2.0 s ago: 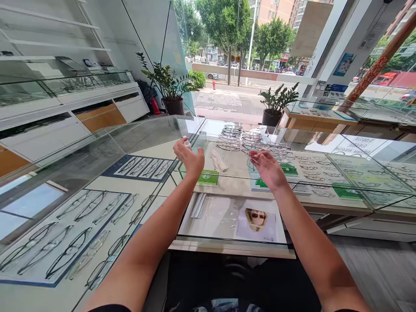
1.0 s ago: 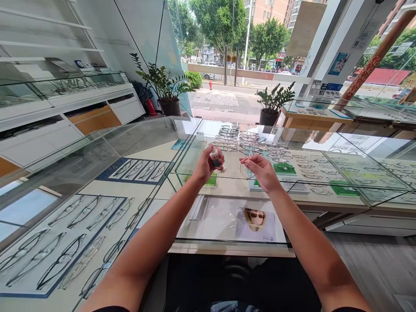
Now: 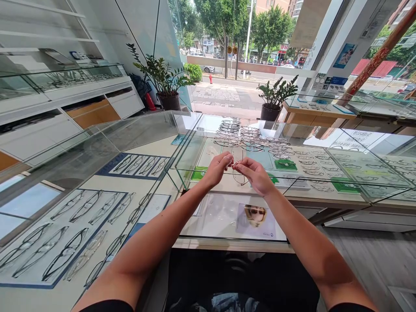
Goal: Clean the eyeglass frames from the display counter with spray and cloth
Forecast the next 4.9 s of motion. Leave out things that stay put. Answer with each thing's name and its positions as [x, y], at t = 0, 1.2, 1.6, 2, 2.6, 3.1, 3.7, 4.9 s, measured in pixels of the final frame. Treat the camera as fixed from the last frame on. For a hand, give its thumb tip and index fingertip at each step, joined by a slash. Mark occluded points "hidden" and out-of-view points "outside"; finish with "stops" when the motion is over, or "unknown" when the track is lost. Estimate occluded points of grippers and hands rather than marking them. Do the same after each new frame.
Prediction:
small spray bottle: [229, 162] [177, 139] [178, 141] [182, 142] stops
thin metal-rimmed eyeglasses: [239, 171] [248, 163] [247, 162] [247, 162] [247, 163] [247, 164] [243, 166] [243, 164]
beige cleaning cloth: [217, 160] [217, 160] [217, 160] [217, 160] [219, 161] [215, 164] [229, 172] [230, 174]
left hand: [233, 154]/[231, 166] [187, 142]/[181, 138] [184, 147]/[178, 141] [187, 144]/[171, 134] [215, 158]/[211, 144] [219, 158]/[221, 144] [240, 163]/[231, 159] [233, 158]/[223, 157]
right hand: [238, 165]/[239, 168] [251, 156]/[253, 158] [250, 157]/[252, 159] [250, 156]/[252, 158] [249, 156]/[251, 158] [250, 156]/[251, 158] [249, 159]/[249, 161] [248, 158]/[248, 161]

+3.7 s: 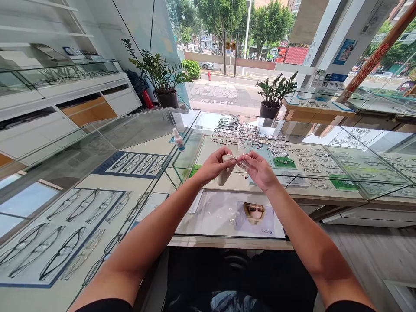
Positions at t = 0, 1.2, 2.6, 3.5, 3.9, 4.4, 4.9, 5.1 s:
beige cleaning cloth: [226, 170] [226, 172] [234, 170] [246, 166] stops
left hand: [238, 161]/[229, 157] [231, 156]/[221, 155] [234, 154]/[226, 157] [242, 162]/[241, 168] [245, 164]/[238, 160] [248, 168]/[245, 168] stops

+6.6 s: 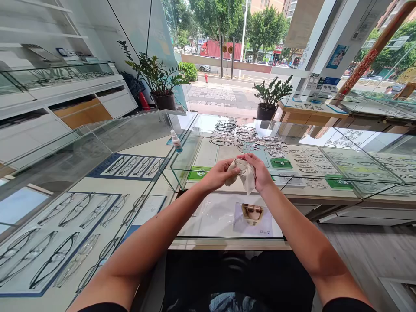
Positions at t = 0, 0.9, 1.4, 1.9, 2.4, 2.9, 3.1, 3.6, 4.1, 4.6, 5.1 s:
beige cleaning cloth: [243, 173] [236, 177] [244, 173] [235, 175] [235, 175] [245, 173] [236, 175] [243, 174] [235, 176] [238, 171] [229, 162]
left hand: [244, 169]/[245, 168] [239, 159]/[241, 162] [244, 168]/[246, 168] [244, 165]/[242, 160] [238, 157]/[241, 162] [244, 168]/[245, 167] [245, 167]/[242, 163] [240, 159]/[241, 166] [244, 163]/[241, 161] [233, 153]/[233, 165] [226, 148]/[230, 156]

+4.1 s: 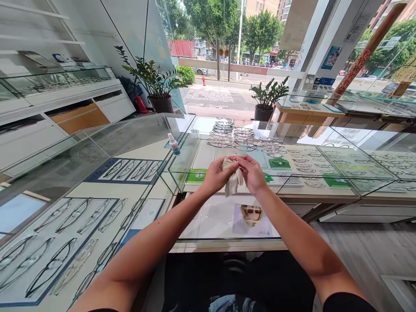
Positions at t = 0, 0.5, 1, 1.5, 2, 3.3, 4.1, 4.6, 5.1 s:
thin metal-rimmed eyeglasses: hidden [239, 166] [233, 163] [235, 168] [233, 169] [234, 172] [233, 172] [231, 172] [235, 170]
beige cleaning cloth: [233, 177] [235, 172] [226, 163] [226, 162] [232, 158] [233, 163] stops
left hand: [241, 164]/[238, 162] [230, 154]/[230, 167] [223, 149]/[227, 157] [230, 156]/[229, 158] [234, 161]/[229, 155] [229, 154]/[225, 163] [235, 161]/[228, 162] [234, 158]/[227, 162] [228, 159]/[231, 159]
right hand: [236, 157]/[237, 160] [242, 154]/[242, 157] [238, 157]/[239, 162] [235, 161]/[236, 165] [233, 163]/[233, 167] [228, 170]/[227, 172] [230, 170]/[229, 170] [226, 170]/[225, 172] [233, 165]/[232, 171]

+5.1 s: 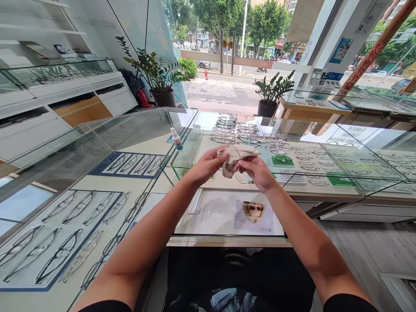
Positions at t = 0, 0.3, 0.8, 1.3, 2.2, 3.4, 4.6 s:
thin metal-rimmed eyeglasses: [239, 166] [238, 167] [237, 166] [238, 165] [244, 163] [250, 160] [241, 152]
beige cleaning cloth: [235, 159] [235, 158] [231, 159] [233, 159] [242, 140] [225, 163] [212, 160]
left hand: [232, 154]/[235, 155] [239, 161]/[235, 158] [227, 144]/[227, 155] [226, 145]/[229, 155] [239, 166]/[248, 147] [217, 156]/[223, 147] [240, 162]/[230, 140]
right hand: [237, 161]/[236, 167] [234, 164]/[232, 165] [238, 159]/[237, 164] [240, 158]/[240, 162] [241, 154]/[244, 160] [253, 149]/[253, 152] [245, 152]/[245, 160]

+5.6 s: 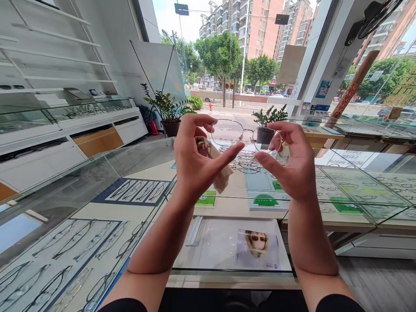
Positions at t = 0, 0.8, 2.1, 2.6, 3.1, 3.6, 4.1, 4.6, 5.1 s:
thin metal-rimmed eyeglasses: [247, 137] [250, 142] [253, 141] [246, 141] [242, 141] stops
beige cleaning cloth: [220, 172] [206, 178] [208, 181] [202, 179] [196, 179] stops
left hand: [245, 147]/[217, 122] [237, 157]/[224, 130] [236, 154]/[228, 129] [230, 154]/[225, 127] [224, 153]/[221, 127] [229, 158]/[219, 133] [230, 154]/[218, 131] [234, 156]/[221, 131] [228, 154]/[219, 130]
right hand: [256, 154]/[267, 128] [267, 156]/[277, 126] [267, 156]/[281, 130] [260, 159]/[272, 134] [257, 159]/[266, 137] [261, 155]/[263, 131] stops

